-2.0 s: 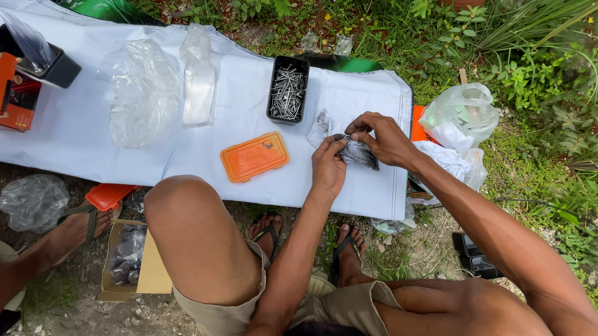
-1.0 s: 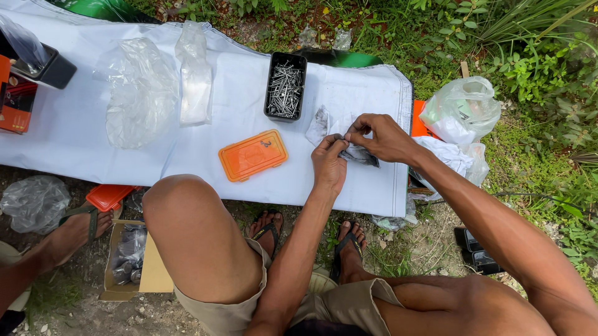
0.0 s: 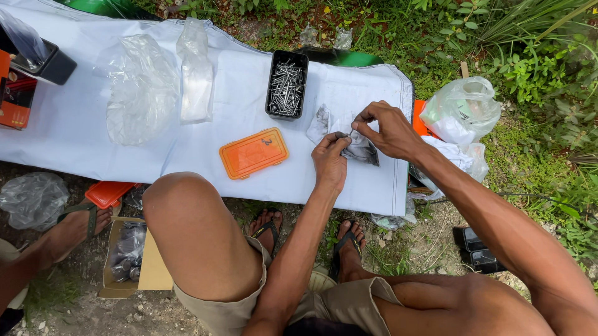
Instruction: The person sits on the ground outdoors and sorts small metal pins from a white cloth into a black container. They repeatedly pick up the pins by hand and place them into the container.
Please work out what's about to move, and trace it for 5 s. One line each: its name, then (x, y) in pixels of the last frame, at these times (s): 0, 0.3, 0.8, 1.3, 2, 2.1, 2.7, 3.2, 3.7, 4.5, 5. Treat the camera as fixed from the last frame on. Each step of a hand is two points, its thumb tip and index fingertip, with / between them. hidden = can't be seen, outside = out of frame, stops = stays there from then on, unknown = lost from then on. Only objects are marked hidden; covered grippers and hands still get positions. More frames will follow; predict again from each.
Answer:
small metal pin: (351, 133) (351, 132) (347, 137) (348, 135) (352, 128) (348, 136) (350, 128) (350, 128) (349, 131) (358, 102) (306, 77)
right hand: (356, 124)/(360, 125) (355, 123)/(359, 124) (351, 134)/(354, 134) (352, 132)/(355, 130) (356, 120)/(360, 119) (351, 132)/(355, 131) (354, 120)/(358, 119) (354, 120)/(358, 119) (351, 123)/(355, 123) (369, 91)/(371, 93) (312, 77)/(311, 77)

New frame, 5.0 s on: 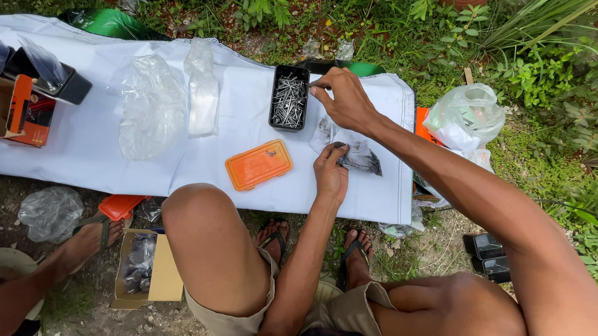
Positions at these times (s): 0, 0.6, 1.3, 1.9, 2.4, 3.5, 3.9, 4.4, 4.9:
small metal pin: hidden hidden hidden hidden hidden (387, 125) (350, 140) (352, 139) (350, 144)
right hand: (313, 90)/(312, 90) (486, 115)/(480, 113) (446, 123)/(444, 120) (442, 126)/(440, 123) (450, 115)/(455, 122) (393, 125)/(392, 124) (354, 138)/(348, 135) (360, 136)/(361, 132) (354, 142)/(356, 142)

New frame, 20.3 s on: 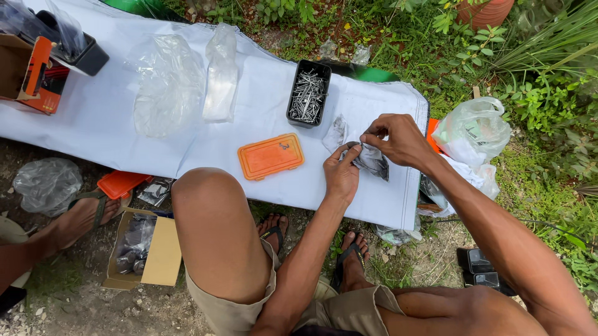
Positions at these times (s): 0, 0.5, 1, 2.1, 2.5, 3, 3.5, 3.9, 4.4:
small metal pin: (361, 143) (362, 143) (361, 141) (360, 144) (362, 143) (364, 138) (360, 141) (330, 106) hidden
right hand: (365, 138)/(367, 138) (366, 137)/(370, 138) (367, 135)/(368, 136) (363, 140)/(367, 143) (367, 139)/(370, 142) (371, 129)/(373, 130) (366, 128)/(369, 129) (339, 104)/(339, 99) (422, 80)/(432, 94)

